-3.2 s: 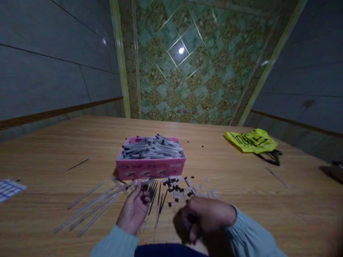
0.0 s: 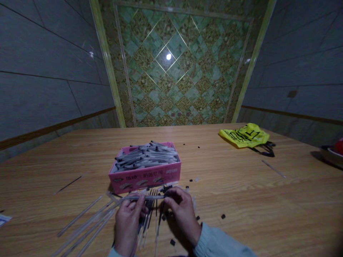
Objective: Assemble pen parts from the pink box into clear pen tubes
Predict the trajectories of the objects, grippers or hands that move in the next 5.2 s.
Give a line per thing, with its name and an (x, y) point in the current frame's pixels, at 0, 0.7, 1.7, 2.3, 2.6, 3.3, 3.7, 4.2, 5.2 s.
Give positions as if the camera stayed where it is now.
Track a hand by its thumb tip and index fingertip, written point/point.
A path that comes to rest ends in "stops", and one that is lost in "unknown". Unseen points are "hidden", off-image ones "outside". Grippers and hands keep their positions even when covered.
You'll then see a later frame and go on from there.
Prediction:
clear pen tube: (147, 197) (148, 198) (147, 198) (145, 198) (143, 197) (145, 199) (146, 200) (151, 193) (159, 201)
left hand: (145, 197)/(142, 197) (146, 197)/(143, 198) (145, 196)/(143, 199) (148, 197)/(145, 187) (146, 196)/(143, 187) (147, 196)/(146, 192) (147, 196)/(145, 192) (151, 199)/(151, 192) (157, 201)/(158, 211)
right hand: (166, 199)/(166, 196) (169, 193)/(166, 204) (165, 198)/(166, 210) (163, 196)/(161, 213) (159, 203)/(163, 203) (184, 204)/(178, 203) (180, 206)/(174, 205) (174, 202)/(171, 199) (171, 190)/(168, 194)

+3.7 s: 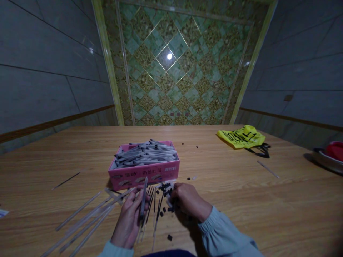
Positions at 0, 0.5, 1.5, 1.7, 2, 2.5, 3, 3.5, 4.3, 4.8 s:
clear pen tube: (144, 196) (150, 190) (157, 197) (158, 198) (156, 200) (157, 188) (165, 154) (152, 149) hidden hidden
left hand: (146, 192)/(144, 188) (149, 195)/(150, 189) (155, 197)/(156, 208) (158, 200)/(160, 204) (155, 201)/(158, 199) (142, 194)/(143, 187) (116, 201)/(121, 195) (120, 197)/(124, 192) (136, 189)/(135, 185) (132, 190)/(131, 187)
right hand: (178, 203)/(172, 202) (172, 199)/(169, 196) (169, 187)/(167, 190) (168, 188)/(169, 193) (168, 188)/(171, 197) (173, 179)/(173, 188) (177, 155)/(176, 154) (161, 150)/(160, 147) (156, 233)/(150, 235) (156, 227)/(150, 227)

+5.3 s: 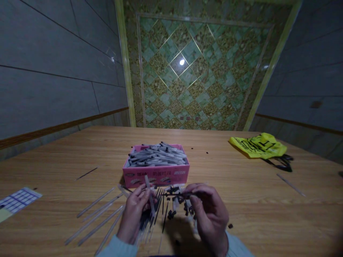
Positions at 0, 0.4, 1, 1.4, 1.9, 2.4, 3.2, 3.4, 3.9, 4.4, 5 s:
clear pen tube: (150, 195) (157, 198) (156, 196) (155, 195) (155, 195) (157, 197) (159, 200) (159, 200) (159, 200) (158, 201) (157, 197)
black ink refill: (188, 194) (191, 183) (176, 186) hidden hidden hidden hidden hidden hidden hidden hidden
left hand: (151, 191)/(152, 185) (160, 198)/(163, 193) (158, 198)/(162, 191) (156, 196)/(159, 188) (156, 197)/(159, 189) (158, 201)/(164, 194) (154, 205)/(166, 198) (155, 206)/(166, 199) (155, 206)/(165, 200) (155, 206)/(166, 200) (156, 202)/(164, 196)
right hand: (194, 198)/(193, 193) (203, 182)/(204, 179) (182, 188)/(178, 187) (179, 213)/(175, 211) (178, 214)/(173, 212) (177, 194)/(175, 190) (176, 197)/(173, 197) (177, 198)/(174, 198) (175, 195)/(176, 203) (174, 197)/(176, 203) (174, 198)/(175, 206)

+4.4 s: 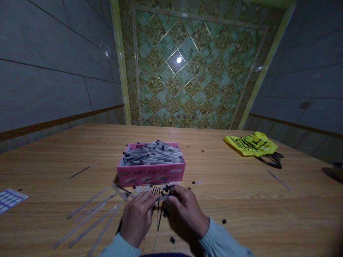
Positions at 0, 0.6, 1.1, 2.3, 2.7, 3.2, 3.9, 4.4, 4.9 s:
clear pen tube: (153, 199) (152, 196) (141, 192) (150, 196) (151, 197) (150, 197) (148, 196) (151, 196) (151, 197)
left hand: (150, 204)/(161, 198) (151, 201)/(159, 195) (144, 187)/(142, 184) (149, 193)/(146, 191) (151, 194)/(148, 193) (153, 194)/(148, 194) (146, 195)/(145, 189) (150, 196)/(147, 193) (153, 195)/(148, 196)
right hand: (169, 196)/(172, 201) (170, 196)/(171, 204) (170, 200)/(169, 200) (169, 203)/(165, 203) (169, 204)/(166, 206) (167, 202)/(169, 209) (169, 203)/(164, 202) (170, 203)/(169, 206) (167, 203)/(171, 207)

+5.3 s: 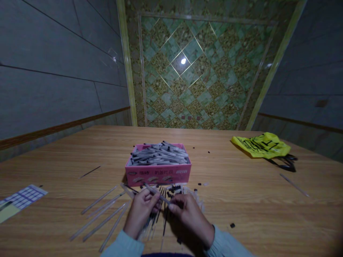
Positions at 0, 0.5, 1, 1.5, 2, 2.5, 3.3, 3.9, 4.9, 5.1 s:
clear pen tube: (158, 194) (174, 156) (165, 147) hidden hidden hidden hidden hidden hidden hidden
clear pen tube: (113, 228) (115, 220) (124, 188) (136, 185) (140, 187) (142, 187) (150, 191) (151, 190) (149, 190) (149, 190)
black ink refill: (165, 228) (165, 228) (165, 228) (165, 228) (165, 228) (162, 228) (178, 198) (172, 190) hidden hidden
left hand: (160, 191)/(159, 195) (118, 215)/(117, 214) (127, 190)/(128, 193) (141, 184)/(141, 179) (145, 185)/(145, 183) (146, 185)/(146, 183) (151, 192)/(150, 188) (153, 192)/(153, 188) (149, 191)/(149, 187) (149, 191)/(149, 187)
right hand: (172, 206)/(170, 210) (186, 162)/(184, 160) (178, 146)/(176, 145) (179, 151)/(176, 147) (174, 215)/(166, 217) (160, 240)/(160, 241) (183, 202)/(180, 199) (179, 195)/(177, 190) (177, 217)/(171, 215) (178, 216)/(174, 213)

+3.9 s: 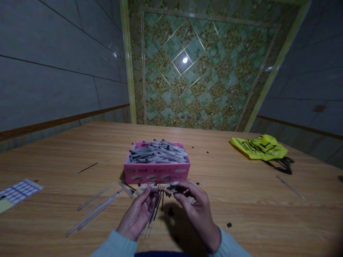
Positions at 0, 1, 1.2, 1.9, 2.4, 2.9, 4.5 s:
clear pen tube: (150, 188) (147, 188) (147, 188) (150, 192) (154, 192) (155, 193) (157, 195)
left hand: (151, 191)/(151, 186) (148, 189)/(147, 185) (148, 190)/(147, 185) (155, 191)/(155, 189) (158, 190)/(157, 190) (160, 192)/(154, 190) (161, 193)/(156, 192)
right hand: (178, 194)/(176, 189) (175, 215)/(169, 214) (175, 215)/(171, 212) (172, 200)/(173, 196) (169, 201)/(172, 198) (171, 201)/(172, 200) (174, 196)/(172, 212)

